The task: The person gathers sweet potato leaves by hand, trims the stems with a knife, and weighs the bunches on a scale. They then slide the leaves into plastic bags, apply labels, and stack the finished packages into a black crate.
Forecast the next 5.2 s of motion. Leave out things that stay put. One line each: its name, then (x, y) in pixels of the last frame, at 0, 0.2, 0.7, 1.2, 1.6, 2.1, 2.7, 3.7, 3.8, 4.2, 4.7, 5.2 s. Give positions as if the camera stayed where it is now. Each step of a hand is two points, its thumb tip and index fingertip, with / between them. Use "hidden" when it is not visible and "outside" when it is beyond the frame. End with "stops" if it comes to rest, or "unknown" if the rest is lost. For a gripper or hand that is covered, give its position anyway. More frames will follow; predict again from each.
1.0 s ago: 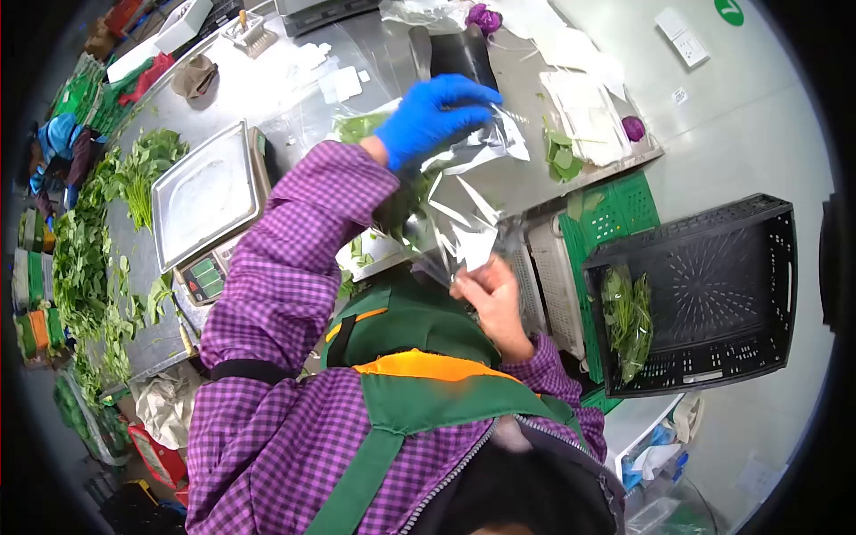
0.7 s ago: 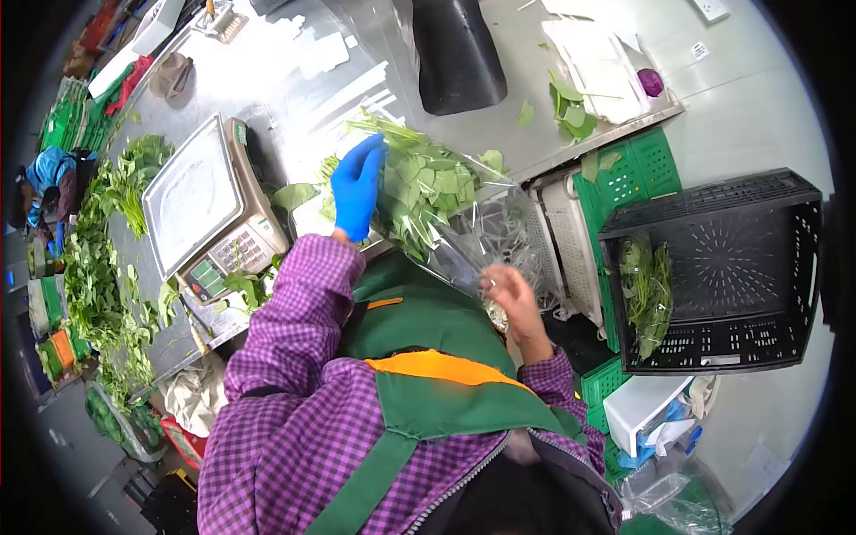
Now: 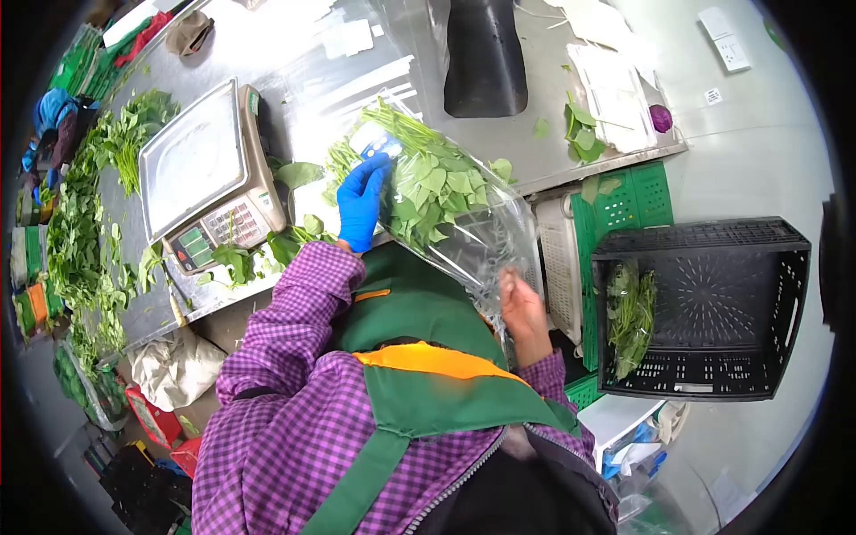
clear plastic bag of sweet potato leaves: (431, 187) (429, 189) (425, 186) (418, 179) (419, 176) (416, 175) (417, 175) (431, 185) (436, 191) (431, 195) (401, 196) (408, 207)
left hand: (380, 172)/(384, 159) (380, 176)/(383, 162) (377, 186)/(380, 169) (378, 187)/(381, 172) (378, 185)/(381, 170) (380, 184)/(383, 170) (382, 185)/(385, 171) (381, 145)/(388, 130) (417, 119)/(425, 101) (436, 145)/(451, 129) (356, 268)/(357, 259) (376, 337)/(384, 328)
right hand: (520, 274)/(512, 266) (512, 253)/(501, 238) (478, 244)/(466, 218) (431, 205)/(420, 191) (427, 200)/(423, 198) (423, 194)/(419, 196) (422, 194)/(417, 197) (501, 276)/(492, 278) (485, 269)/(468, 264) (456, 289)/(446, 278) (491, 276)/(489, 262) (513, 288)/(512, 270)

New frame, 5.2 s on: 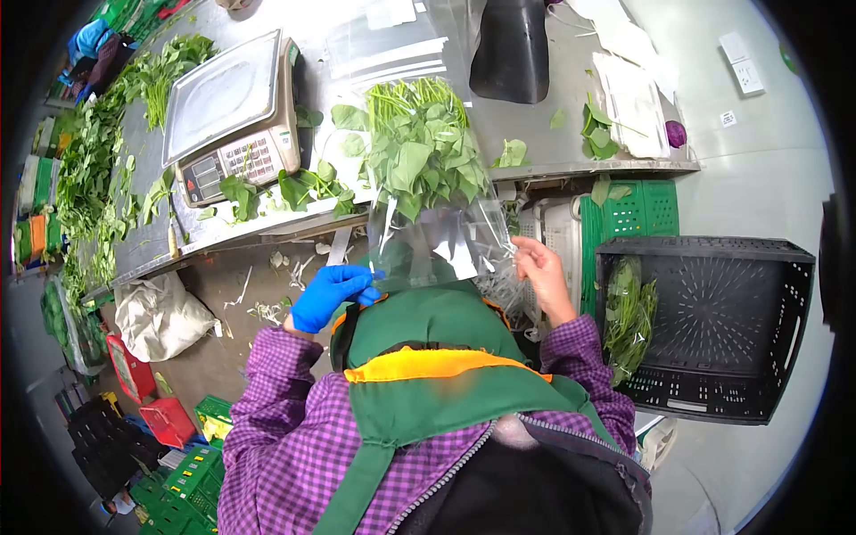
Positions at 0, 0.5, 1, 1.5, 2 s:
clear plastic bag of sweet potato leaves: (421, 158) (417, 148) (404, 149) (415, 129) (453, 91)
left hand: (367, 281)/(377, 277) (367, 225)/(371, 210) (337, 175)/(332, 174) (375, 212)/(375, 148) (355, 60)/(381, 64)
right hand: (515, 259)/(515, 242) (487, 207)/(485, 200) (477, 183)/(473, 197) (436, 205)/(450, 143) (554, 73)/(535, 72)

